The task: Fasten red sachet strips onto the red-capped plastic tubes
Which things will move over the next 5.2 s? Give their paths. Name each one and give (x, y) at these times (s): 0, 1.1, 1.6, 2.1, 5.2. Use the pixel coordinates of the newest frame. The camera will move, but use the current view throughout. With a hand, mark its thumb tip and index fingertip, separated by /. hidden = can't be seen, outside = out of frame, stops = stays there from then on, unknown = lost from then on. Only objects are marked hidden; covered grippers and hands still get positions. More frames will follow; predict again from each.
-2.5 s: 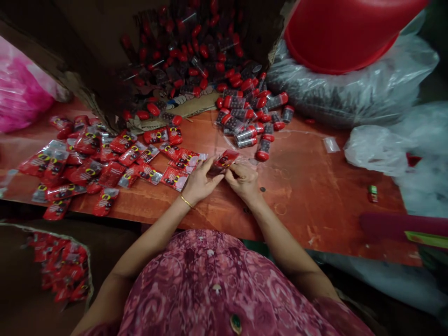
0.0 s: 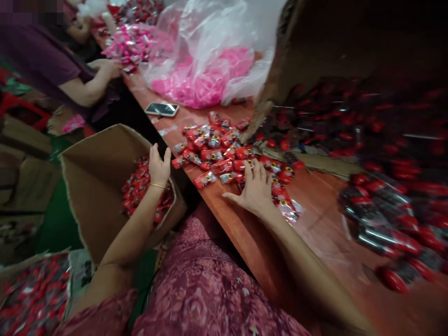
open cardboard box of packets: (118, 191) (126, 193) (133, 196) hidden hidden
pile of packaged red tubes: (224, 157) (225, 156) (222, 152) (213, 146) (237, 153)
right hand: (223, 193)/(245, 162) (189, 197)/(183, 200) (193, 193)/(206, 179) (194, 171)/(202, 138) (171, 134)/(182, 130)

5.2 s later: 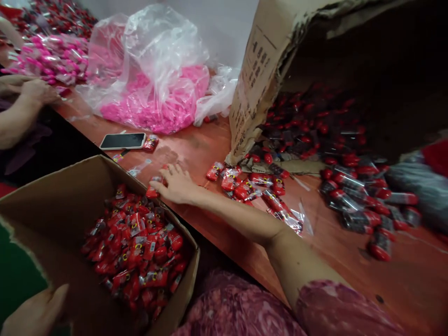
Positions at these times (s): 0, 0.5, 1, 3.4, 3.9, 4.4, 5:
open cardboard box of packets: hidden hidden (106, 257) hidden hidden (184, 288) (184, 288)
pile of packaged red tubes: (234, 182) (224, 184) (195, 177) hidden hidden hidden hidden
packaged red tube: hidden hidden hidden (235, 178) (219, 185) (219, 185) (223, 189)
packaged red tube: hidden hidden hidden hidden (242, 199) (233, 197) (243, 186)
right hand: (153, 181)/(163, 168) (219, 214)/(228, 176) (196, 203)/(198, 164) (235, 192)/(238, 178) (265, 181)/(272, 176) (233, 202)/(234, 185) (239, 197)/(238, 184)

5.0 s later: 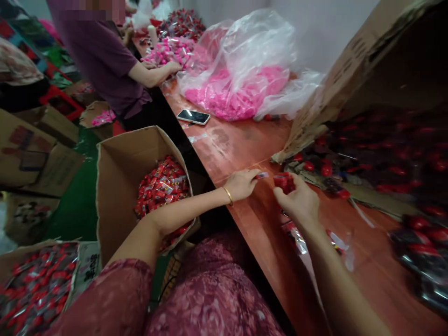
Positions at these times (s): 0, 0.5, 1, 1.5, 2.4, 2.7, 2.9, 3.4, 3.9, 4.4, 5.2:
red printed sachet: hidden hidden hidden hidden (344, 238) (337, 233) (332, 224) (382, 246) (369, 251) (372, 243) (385, 258)
red-capped plastic tube: hidden hidden hidden hidden (439, 293) (439, 293) (439, 293) (439, 293) (439, 293) (399, 275) (402, 310)
right hand: (275, 186)/(278, 176) (171, 200)/(172, 193) (309, 164)/(320, 154) (376, 246)/(363, 231) (357, 257)/(342, 244) (331, 231)/(327, 232) (341, 236)/(325, 238) (399, 260)/(367, 269) (372, 263)/(344, 266) (408, 267)/(390, 244) (390, 313)/(407, 298)

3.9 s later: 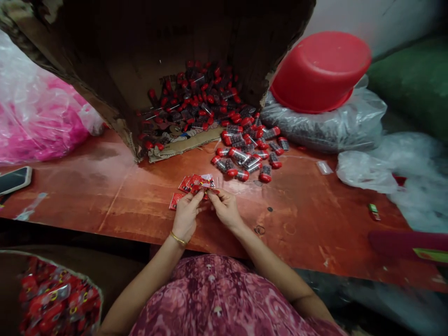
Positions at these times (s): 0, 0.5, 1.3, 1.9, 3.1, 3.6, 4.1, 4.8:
red printed sachet: (201, 189) (200, 182) (204, 187) (200, 188) (176, 188) (142, 180) (140, 176) (140, 176)
red-capped plastic tube: (237, 174) (234, 174) (228, 201) (216, 198) (182, 191) (144, 181) (140, 176) (140, 176)
red-capped plastic tube: hidden hidden (238, 179) (238, 179) (238, 179) (238, 179) (239, 190) (245, 186)
left hand: (209, 190)/(205, 193) (200, 177)/(199, 180) (208, 185)/(207, 191) (208, 189)/(209, 190) (181, 187)/(187, 196) (154, 181)/(155, 185) unknown
right hand: (206, 192)/(207, 203) (232, 168)/(223, 163) (227, 208)/(225, 194) (210, 202)/(210, 192) (186, 200)/(192, 197) (205, 182)/(211, 179) (233, 195)/(235, 185) (215, 185)/(215, 181)

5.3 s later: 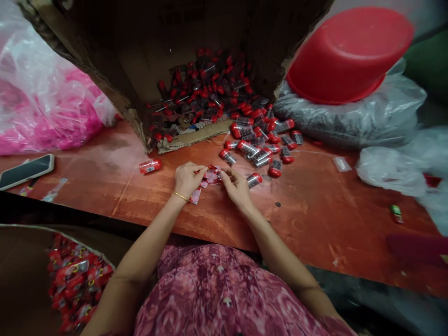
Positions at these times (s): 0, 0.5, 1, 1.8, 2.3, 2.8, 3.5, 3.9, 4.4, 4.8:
red printed sachet: (213, 174) (215, 181) (224, 176) (219, 176) (217, 175) (220, 182) (222, 178) (215, 177) (202, 177) (170, 174)
red-capped plastic tube: (253, 180) (253, 180) (253, 180) (254, 180) (260, 183) (243, 196) (237, 191) (226, 184) (206, 179) (173, 176)
left hand: (206, 168)/(207, 170) (219, 177)/(222, 186) (218, 179)/(219, 191) (222, 173)/(218, 180) (220, 174)/(217, 180) (226, 179)/(223, 186) (230, 185)/(225, 183) (226, 181)/(221, 182) (210, 176)/(208, 179) unknown
right hand: (220, 172)/(218, 174) (226, 176)/(224, 180) (231, 176)/(227, 185) (246, 176)/(256, 186) (259, 186)/(259, 184) (244, 196)/(243, 193) (237, 190)/(237, 188) (227, 187)/(228, 186) (221, 188)/(224, 184) (279, 255)/(280, 264)

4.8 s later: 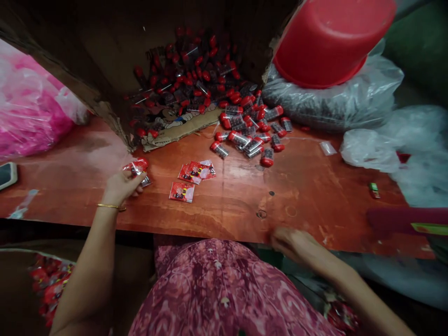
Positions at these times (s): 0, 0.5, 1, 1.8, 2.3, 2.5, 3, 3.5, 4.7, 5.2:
red printed sachet: (159, 175) (126, 176) stops
red-capped plastic tube: (161, 177) (127, 176) stops
red printed sachet: (203, 170) (203, 170) (204, 169) (205, 160) (219, 158) (227, 160) (216, 165) (206, 166) (211, 173) (210, 171)
red-capped plastic tube: (220, 150) (220, 150) (232, 164) (242, 171) (242, 171) (242, 171) (242, 171) (238, 171) (231, 188) (223, 187)
right hand: (275, 242)/(276, 250) (234, 170)/(234, 165) (231, 167)/(232, 158) (214, 161)/(216, 172) (229, 156)/(228, 169) (233, 155)/(232, 169) (225, 166)/(222, 177) (238, 176)/(243, 168) (238, 184)/(240, 204) (233, 184)/(226, 201)

